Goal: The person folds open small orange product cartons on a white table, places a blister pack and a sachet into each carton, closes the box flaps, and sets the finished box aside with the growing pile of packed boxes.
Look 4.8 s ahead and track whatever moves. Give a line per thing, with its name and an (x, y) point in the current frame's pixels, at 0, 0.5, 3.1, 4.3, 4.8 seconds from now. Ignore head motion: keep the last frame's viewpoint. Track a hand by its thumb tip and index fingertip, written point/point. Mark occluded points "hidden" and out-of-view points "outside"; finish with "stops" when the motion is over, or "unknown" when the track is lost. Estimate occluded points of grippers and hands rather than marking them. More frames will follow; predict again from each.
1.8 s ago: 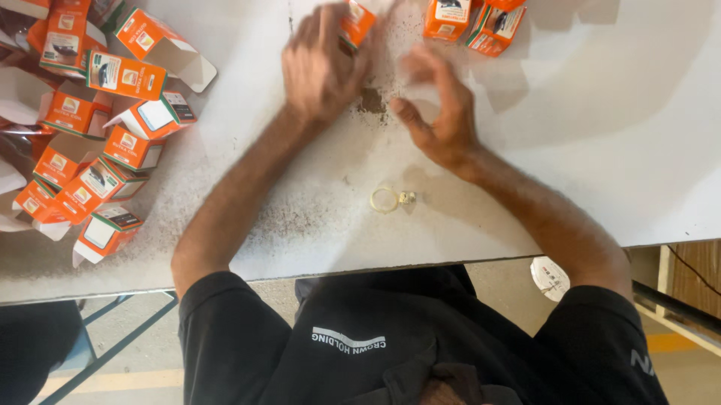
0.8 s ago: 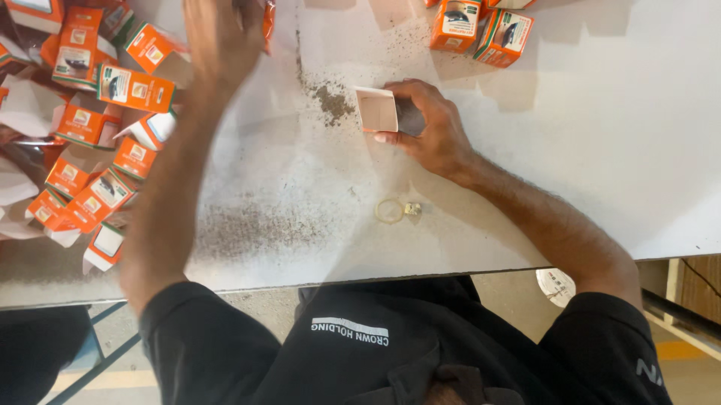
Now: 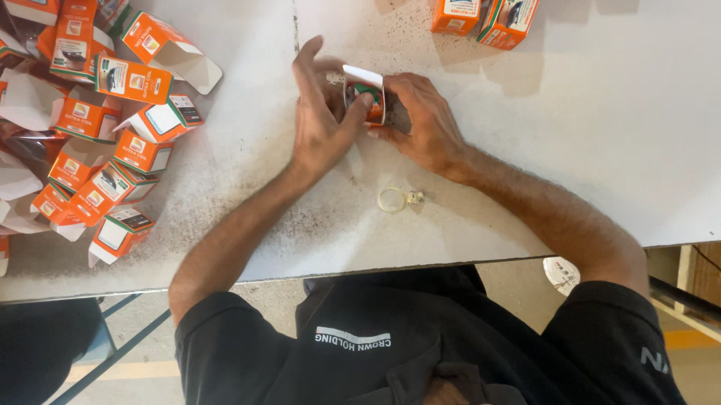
orange carton: hidden hidden (383, 77) (356, 104) (355, 111)
orange and green sachet: hidden hidden (326, 9) (363, 106) hidden
left hand: (364, 94)/(359, 85) (346, 94)/(356, 91) (308, 27)/(314, 14) (356, 101)/(352, 90) (346, 100)/(351, 99)
right hand: (372, 133)/(383, 82) (377, 127)/(373, 93) (385, 107)/(389, 54) (368, 136)/(374, 83) (368, 135)/(364, 109)

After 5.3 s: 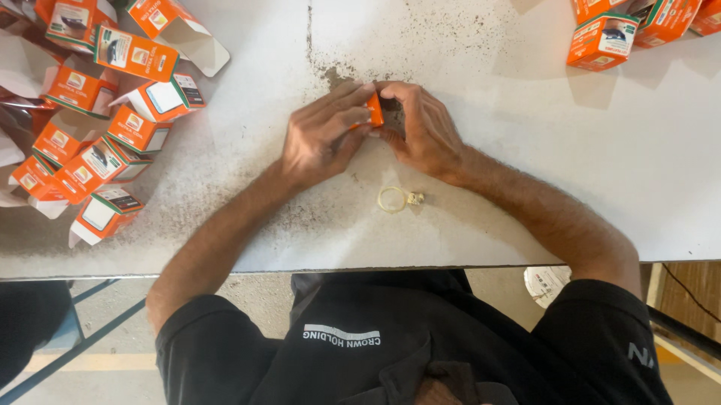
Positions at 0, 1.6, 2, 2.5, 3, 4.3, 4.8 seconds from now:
orange carton: (167, 20) (379, 72) (371, 78) (368, 81) (365, 85) (458, 2) outside
orange carton: (135, 54) (135, 54) (135, 54) (135, 54) (135, 54) (155, 32) (398, 52)
orange and green sachet: hidden outside (375, 98) (364, 84) (360, 90) hidden hidden
orange carton: (139, 129) (139, 129) (139, 129) (139, 129) (139, 129) (139, 129) (173, 121)
left hand: (368, 124)/(362, 112) (338, 14)/outside (377, 102)/(369, 87) (354, 79)/(345, 53) (345, 87)/(356, 76) (206, 57)/(172, 13) unknown
right hand: (369, 131)/(387, 94) (377, 105)/(391, 53) (379, 112)/(383, 68) (374, 118)/(384, 62) (380, 116)/(369, 77) (413, 69)/(445, 8) (383, 89)/(399, 30)

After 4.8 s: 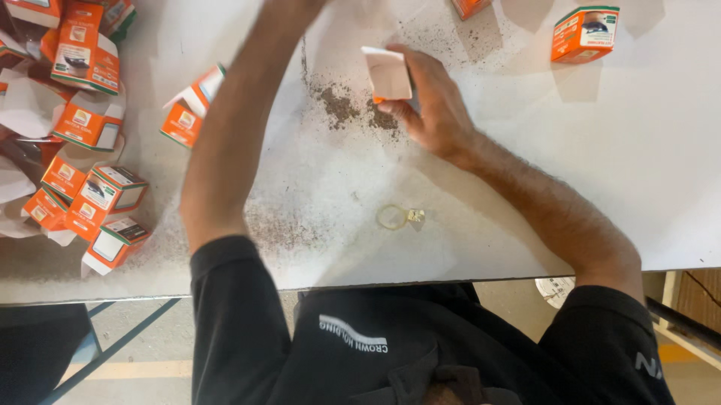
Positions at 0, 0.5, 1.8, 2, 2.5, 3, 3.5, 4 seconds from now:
orange carton: (389, 77) (380, 90) (363, 105) (364, 109) (370, 117) (368, 116) (376, 122) (450, 80)
orange and green sachet: hidden (327, 25) (357, 111) hidden hidden hidden hidden hidden
orange carton: hidden (207, 95) (210, 164) (215, 168) (203, 204) (203, 204) (203, 204) (190, 185)
orange carton: (171, 149) (209, 141) (240, 146) (237, 153) (230, 169) (230, 169) (230, 169) (224, 153)
orange carton: hidden (370, 29) (385, 47) stops
right hand: (379, 104)/(392, 46) (377, 120)/(385, 67) (374, 126)/(362, 91) (371, 127)/(381, 85) (373, 135)/(373, 99) (369, 131)/(391, 97) (365, 139)/(365, 86) (433, 104)/(454, 57)

